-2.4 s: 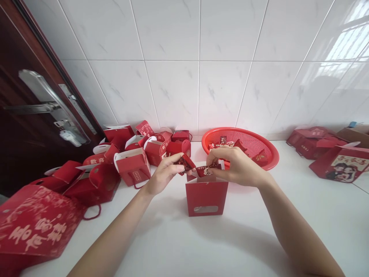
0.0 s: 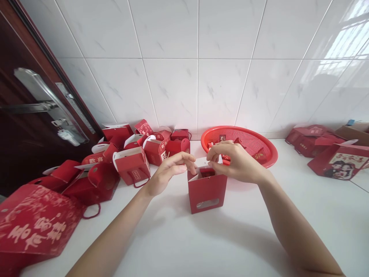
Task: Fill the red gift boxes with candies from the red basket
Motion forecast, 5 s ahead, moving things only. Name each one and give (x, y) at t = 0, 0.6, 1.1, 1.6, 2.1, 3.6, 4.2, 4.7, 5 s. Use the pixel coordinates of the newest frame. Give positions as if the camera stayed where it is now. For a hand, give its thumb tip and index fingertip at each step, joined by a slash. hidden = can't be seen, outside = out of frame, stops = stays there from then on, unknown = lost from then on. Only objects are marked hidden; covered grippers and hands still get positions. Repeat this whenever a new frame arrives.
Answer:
red gift box with oval window: (207, 191) (207, 190) (205, 184) (200, 177) (198, 174) (195, 185) (200, 188) stops
left hand: (187, 167)/(195, 163) (193, 174)/(196, 165) (192, 167)/(193, 163) (186, 159)/(180, 147) (189, 159)/(192, 154) (184, 164)/(185, 167) (188, 166)/(188, 172) (188, 167)/(189, 171) (187, 167)/(190, 170)
right hand: (213, 162)/(211, 166) (210, 158)/(211, 161) (211, 163)/(208, 151) (206, 159)/(205, 150) (205, 157)/(207, 154) (200, 162)/(201, 152) (202, 163)/(204, 156) (207, 160)/(206, 161) (207, 162)/(208, 158)

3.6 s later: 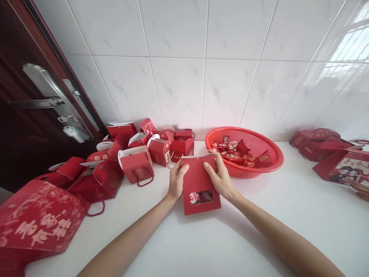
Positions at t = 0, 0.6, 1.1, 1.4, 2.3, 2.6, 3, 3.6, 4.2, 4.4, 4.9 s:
red gift box with oval window: (201, 185) (205, 189) (205, 190) (205, 191) (202, 184) (214, 159) (214, 160) (214, 161) (212, 187) (211, 189) (208, 190)
left hand: (189, 164)/(190, 167) (193, 166)/(193, 173) (193, 168)/(194, 171) (192, 167)/(195, 170) (187, 162)/(195, 166) (181, 159)/(189, 162) (188, 164)/(192, 168) (186, 164)/(197, 169) (196, 167)/(202, 167) (201, 167)/(203, 172) (199, 165)/(199, 170)
right hand: (205, 162)/(206, 153) (207, 164)/(209, 157) (213, 161)/(211, 162) (212, 163)/(213, 159) (210, 161)/(210, 165) (231, 143)/(230, 146) (230, 144)/(229, 148) (229, 144)/(228, 149) (212, 165)/(215, 170) (210, 166)/(215, 173) (212, 165)/(211, 170)

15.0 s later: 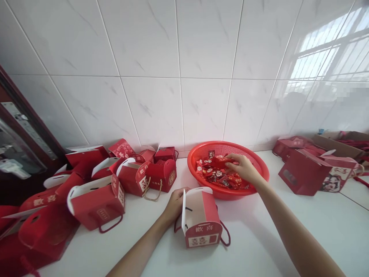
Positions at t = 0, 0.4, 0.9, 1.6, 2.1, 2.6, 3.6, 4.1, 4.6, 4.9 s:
red and gold candy pouch: (220, 162) (213, 158) (199, 168) (196, 175) (198, 179) (195, 182) stops
left hand: (193, 196)/(194, 198) (192, 193)/(191, 200) (184, 182)/(190, 188) (193, 179)/(194, 178) (194, 182)/(195, 180) (194, 186)/(195, 185) stops
right hand: (224, 163)/(224, 163) (220, 164)/(215, 156) (208, 171)/(201, 167) (200, 177)/(199, 164) (209, 165)/(207, 163) (228, 170)/(222, 168) (220, 174)/(219, 171) (228, 175)/(230, 172) unknown

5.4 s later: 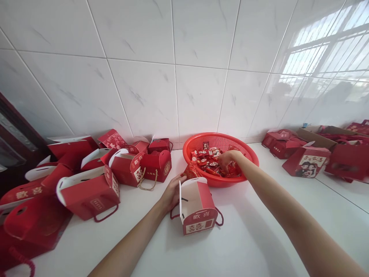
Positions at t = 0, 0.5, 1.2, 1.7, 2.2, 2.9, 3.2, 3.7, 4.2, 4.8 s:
small white and dark wrapped candy: hidden hidden hidden hidden hidden hidden (209, 148) (205, 151) (193, 165) (217, 159)
left hand: (190, 177)/(189, 176) (190, 176)/(188, 176) (190, 176)/(188, 177) (190, 176)/(189, 177) (191, 177)/(189, 176) (190, 176)/(189, 177) (190, 176)/(190, 176) (189, 175)/(188, 174) (183, 172)/(183, 170) (185, 176)/(181, 177)

